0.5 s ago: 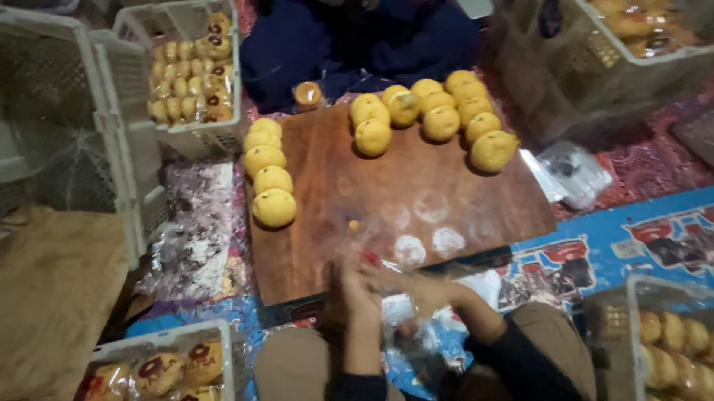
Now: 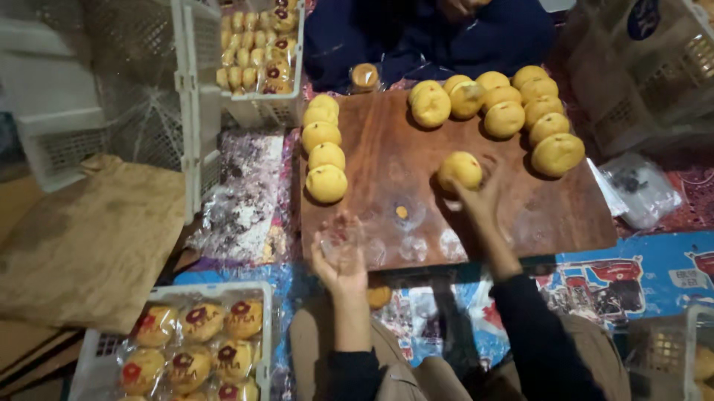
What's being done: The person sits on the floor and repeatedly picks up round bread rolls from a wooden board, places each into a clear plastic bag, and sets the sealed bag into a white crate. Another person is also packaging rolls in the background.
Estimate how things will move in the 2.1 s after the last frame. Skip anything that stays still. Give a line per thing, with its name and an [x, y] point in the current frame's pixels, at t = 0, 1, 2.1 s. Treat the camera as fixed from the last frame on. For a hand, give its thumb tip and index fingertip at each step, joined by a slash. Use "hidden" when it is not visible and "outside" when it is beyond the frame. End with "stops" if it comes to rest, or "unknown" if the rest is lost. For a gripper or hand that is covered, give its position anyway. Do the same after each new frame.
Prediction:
round yellow bread roll: [460, 172] [370, 287] [406, 387]
clear plastic bag with red logo: [338, 238] [363, 277] [402, 373]
left hand: [315, 237]/[322, 227] [374, 281]/[388, 271] [383, 355]/[392, 343]
right hand: [450, 182]/[477, 159] [409, 337]/[430, 317] [554, 281]/[557, 262]

